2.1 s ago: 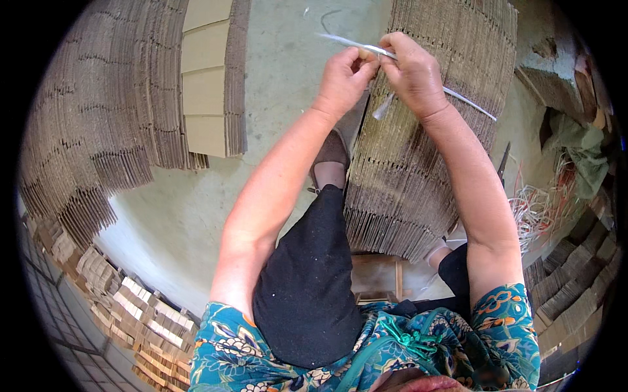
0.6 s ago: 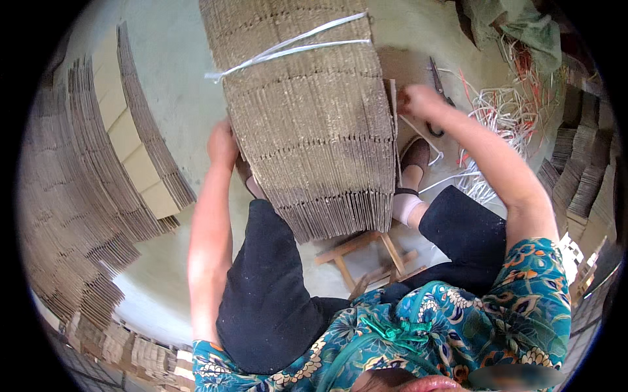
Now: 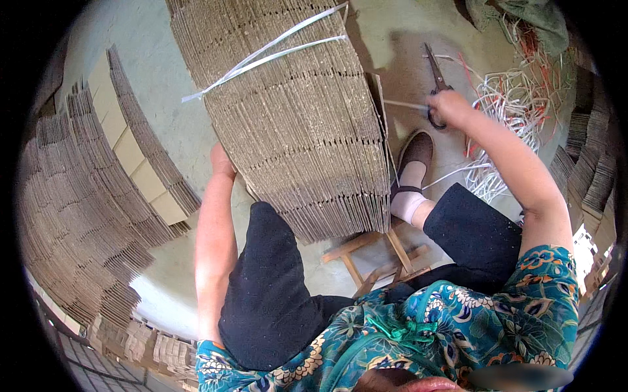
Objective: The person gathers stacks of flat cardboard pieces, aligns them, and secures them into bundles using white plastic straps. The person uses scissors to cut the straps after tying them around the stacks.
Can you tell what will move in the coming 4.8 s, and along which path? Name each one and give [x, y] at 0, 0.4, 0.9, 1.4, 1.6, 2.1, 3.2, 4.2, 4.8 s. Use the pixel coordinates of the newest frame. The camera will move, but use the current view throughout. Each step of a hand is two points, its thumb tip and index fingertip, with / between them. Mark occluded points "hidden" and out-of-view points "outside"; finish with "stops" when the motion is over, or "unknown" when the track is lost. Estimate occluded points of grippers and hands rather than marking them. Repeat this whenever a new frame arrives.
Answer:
white plastic strap: [404, 105] [401, 141] [215, 146] [315, 107] [307, 109] [265, 123] [236, 134] [287, 114] [330, 104]
left hand: [230, 141]/[230, 142] [217, 147]/[219, 140] [202, 135]/[211, 130] [217, 132]/[228, 129] [225, 134]/[230, 126] [219, 149]/[225, 141] [216, 138]/[222, 140] [241, 130]/[248, 136] [238, 133]/[244, 139]
right hand: [431, 110]/[431, 106] [370, 131]/[362, 135] [249, 135]/[252, 128] [206, 167]/[209, 159] [202, 160]/[203, 153] [193, 125]/[201, 112] [219, 141]/[235, 138] [234, 113]/[238, 109] [243, 132]/[237, 126]

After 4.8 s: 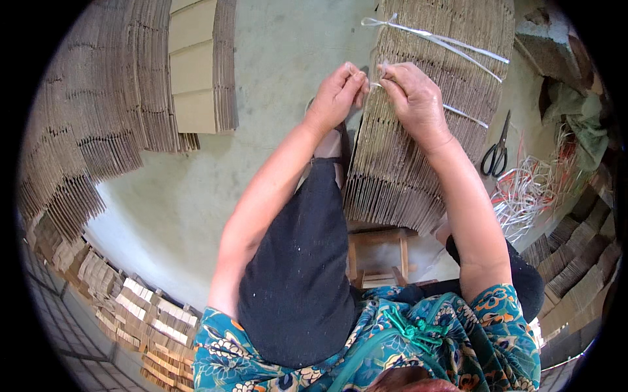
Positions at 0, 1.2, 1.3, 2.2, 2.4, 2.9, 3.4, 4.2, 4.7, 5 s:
bundle of flat cardboard pieces: [434, 98] [434, 98] [434, 98] [434, 98] [434, 98] [434, 98] [434, 73] [578, 258] [575, 294] [585, 306]
white plastic strap: [449, 109] [378, 65] [379, 69] [443, 103] [446, 106] [384, 95] [401, 102] [401, 102] [401, 102] hidden
left hand: [363, 75]/[362, 84] [365, 83]/[367, 82] [367, 86]/[369, 80] [366, 78]/[369, 77] [362, 81]/[362, 79] [342, 83]/[342, 77] [351, 84]/[333, 57] unknown
right hand: [383, 79]/[381, 70] [375, 83]/[375, 84] [377, 86]/[375, 84] [381, 78]/[380, 75] [384, 80]/[393, 81] [456, 88]/[461, 89] [460, 92]/[443, 97] [555, 192]/[547, 159] [543, 261]/[548, 236] [557, 315]/[564, 296]

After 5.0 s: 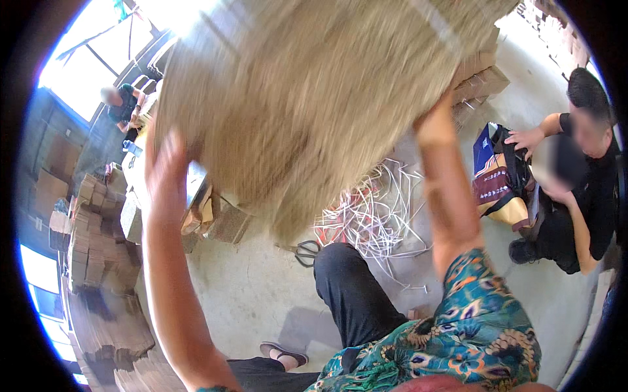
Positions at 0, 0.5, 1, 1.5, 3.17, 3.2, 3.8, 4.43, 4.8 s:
white plastic strap: hidden hidden hidden [373, 183] [257, 285] stops
white plastic strap: hidden hidden hidden hidden [336, 228] [335, 228] [287, 251] [256, 268] [242, 274]
left hand: [166, 140]/[163, 113] [275, 211]/[263, 182] [263, 296]/[263, 288] [273, 292]/[274, 286] [266, 308]/[262, 306] [269, 306]/[265, 304] [277, 273]/[279, 272] [188, 353]/[191, 352] [200, 366]/[200, 367]
right hand: [433, 56]/[413, 61] [439, 36]/[440, 41] [392, 188]/[393, 191] [359, 206]/[360, 205] [331, 221]/[339, 219] [328, 221]/[335, 220] [286, 265]/[284, 269] [363, 133]/[360, 133] [335, 111]/[330, 111]

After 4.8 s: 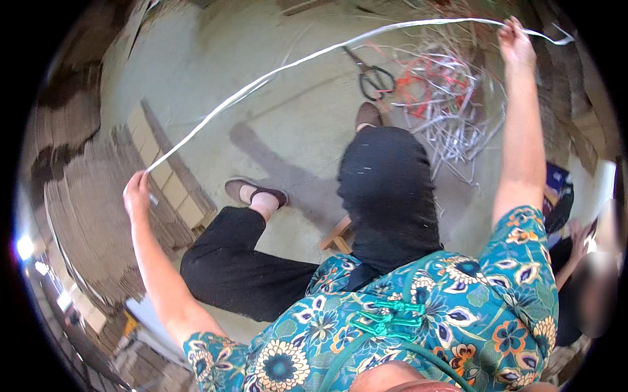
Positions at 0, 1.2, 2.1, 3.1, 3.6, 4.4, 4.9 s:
stack of flat cardboard pieces: hidden [122, 264] [127, 256] [120, 259] [129, 244] [119, 231] [115, 237]
white plastic strap: [314, 56] [178, 159] stops
left hand: [144, 172]/[144, 173] [150, 300]/[165, 287] [139, 292]/[142, 280] [136, 286]/[137, 284] [134, 303]/[139, 297] [98, 244]/[89, 253] [114, 259]/[96, 258]
right hand: [516, 22]/[511, 17] [185, 175]/[188, 166] [126, 226]/[137, 220] [119, 221]/[129, 219] [117, 205]/[131, 202] [117, 192]/[130, 195] [122, 187]/[135, 193]

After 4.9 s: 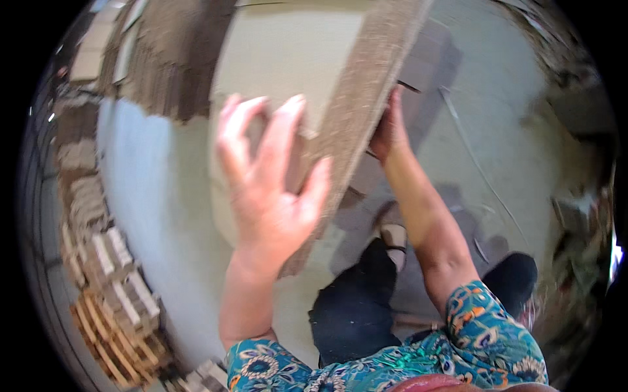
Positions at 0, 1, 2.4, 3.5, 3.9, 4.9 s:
stack of flat cardboard pieces: [319, 98] [534, 359] [500, 251] [483, 212] [497, 210] [501, 202]
left hand: [313, 156]/[298, 98] [515, 354]/[548, 297] [485, 223]/[470, 208] [463, 203]/[454, 173] [480, 258]/[504, 237] [484, 265]/[504, 244]

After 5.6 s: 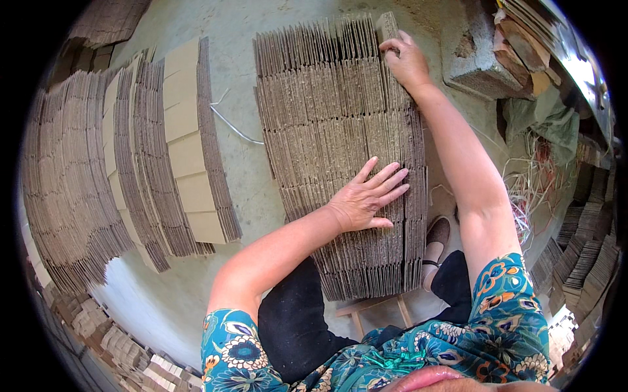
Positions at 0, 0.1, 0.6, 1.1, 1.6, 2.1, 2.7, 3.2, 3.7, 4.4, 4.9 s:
right hand: [379, 50]/[384, 45] [375, 52]/[381, 47] [370, 51]/[374, 48] [364, 53]/[369, 47] [358, 52]/[360, 47] [347, 52]/[356, 47] [338, 56]/[349, 47] [327, 58]/[338, 51] [319, 56]/[329, 52] [309, 59]/[320, 53] [307, 60]/[316, 54]

